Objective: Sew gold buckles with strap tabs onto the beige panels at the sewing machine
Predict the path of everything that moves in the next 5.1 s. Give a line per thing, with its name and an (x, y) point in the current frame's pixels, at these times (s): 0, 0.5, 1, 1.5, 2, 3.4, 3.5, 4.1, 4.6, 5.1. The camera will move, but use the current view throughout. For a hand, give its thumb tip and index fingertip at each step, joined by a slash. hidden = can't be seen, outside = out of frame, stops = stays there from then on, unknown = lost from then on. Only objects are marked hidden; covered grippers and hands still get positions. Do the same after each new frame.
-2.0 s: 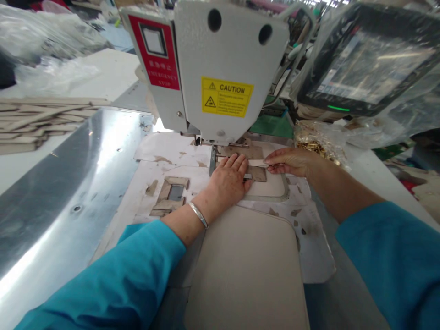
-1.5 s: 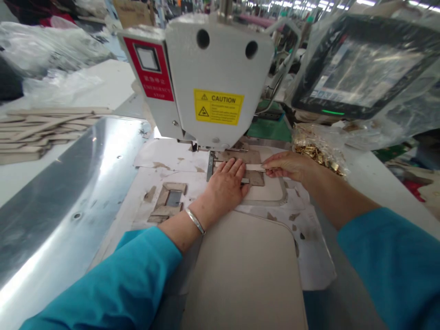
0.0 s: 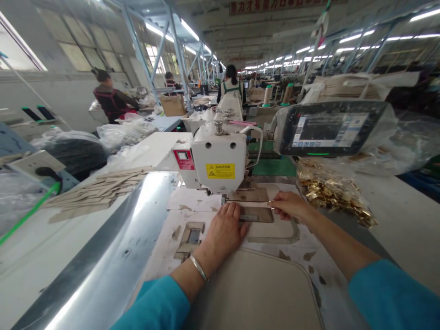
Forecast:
beige panel: (263, 217) (262, 218) (255, 217) (234, 214) (228, 210) (259, 215) (259, 214) hidden hidden hidden
beige panel: (261, 293) (261, 293) (261, 293) (261, 293) (261, 293) (261, 293) (261, 293) (270, 320) (277, 301) (270, 217)
beige strap tab: (250, 204) (250, 204) (246, 204) (226, 203) (219, 199) (250, 204) (250, 204) hidden hidden hidden
gold buckle: (272, 206) (274, 206) (268, 206) (248, 205) (239, 201) (275, 207) (275, 206) hidden hidden hidden
left hand: (248, 223)/(243, 208) (237, 217)/(230, 207) (234, 216)/(225, 207) (213, 216)/(205, 207) (206, 212)/(198, 203) (243, 279)/(243, 257) (243, 278)/(242, 257) (241, 271)/(250, 271) (245, 256)/(242, 249) (261, 278)/(259, 266)
right hand: (270, 203)/(273, 205) (270, 203)/(274, 205) (266, 203)/(268, 205) (245, 203)/(246, 204) (235, 199)/(236, 200) (272, 202)/(273, 203) (274, 203)/(274, 204) unknown

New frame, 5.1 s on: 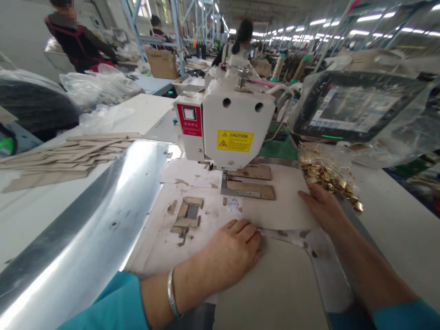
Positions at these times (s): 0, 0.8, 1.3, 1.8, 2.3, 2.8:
beige panel: (269, 197) (256, 191) (258, 192) stops
left hand: (261, 253)/(258, 242) (251, 239)/(250, 215) (251, 232)/(247, 221) (248, 230)/(249, 218) stops
right hand: (299, 192)/(294, 186) (280, 186)/(279, 177) (290, 226)/(283, 217) (292, 224)/(285, 218) (301, 220)/(288, 215) (301, 220)/(290, 219)

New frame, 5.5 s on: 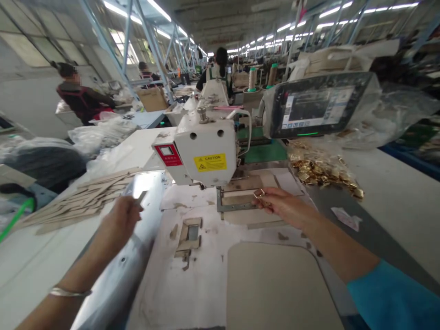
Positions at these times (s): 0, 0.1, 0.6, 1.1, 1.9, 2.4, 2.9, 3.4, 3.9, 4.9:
beige strap tab: (141, 197) (199, 202) (235, 194) (255, 193) (254, 192) (255, 192) (255, 191) (256, 191) (256, 191) (246, 193)
gold buckle: (259, 193) (257, 195) (258, 193) (268, 192) stops
left hand: (136, 206)/(136, 203) (190, 211)/(192, 205) (248, 200)/(251, 199) (260, 210)/(252, 189) (257, 207)/(252, 191) stops
right hand: (259, 198)/(257, 196) (256, 199)/(254, 198) (261, 202)/(253, 201) (262, 188)/(266, 194) (260, 189)/(266, 189) (258, 193)/(269, 193) unknown

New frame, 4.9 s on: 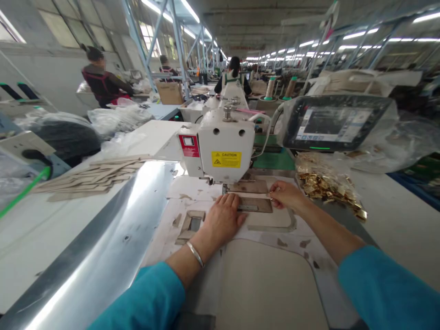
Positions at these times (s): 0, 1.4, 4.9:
beige panel: (258, 205) (227, 204) hidden
beige panel: (268, 288) (268, 288) (256, 202)
beige strap tab: (250, 195) (222, 193) hidden
gold buckle: (272, 198) (242, 197) hidden
left hand: (247, 214)/(242, 198) (209, 203)/(200, 197) (249, 251)/(242, 221)
right hand: (268, 195)/(271, 192) (237, 195)/(240, 194) (275, 194)/(275, 189)

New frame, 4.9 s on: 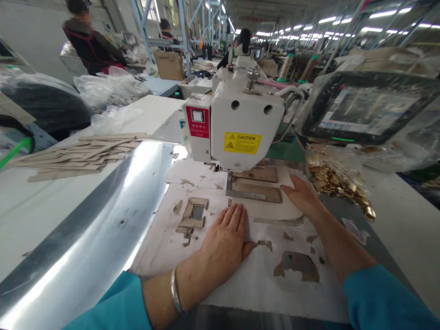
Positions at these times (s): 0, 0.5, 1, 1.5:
left hand: (254, 243)/(247, 212) (256, 242)/(253, 214) (257, 239)/(257, 216) (255, 235)/(253, 218)
right hand: (282, 186)/(282, 181) (288, 194)/(288, 177) (285, 234)/(284, 210) (290, 228)/(286, 214)

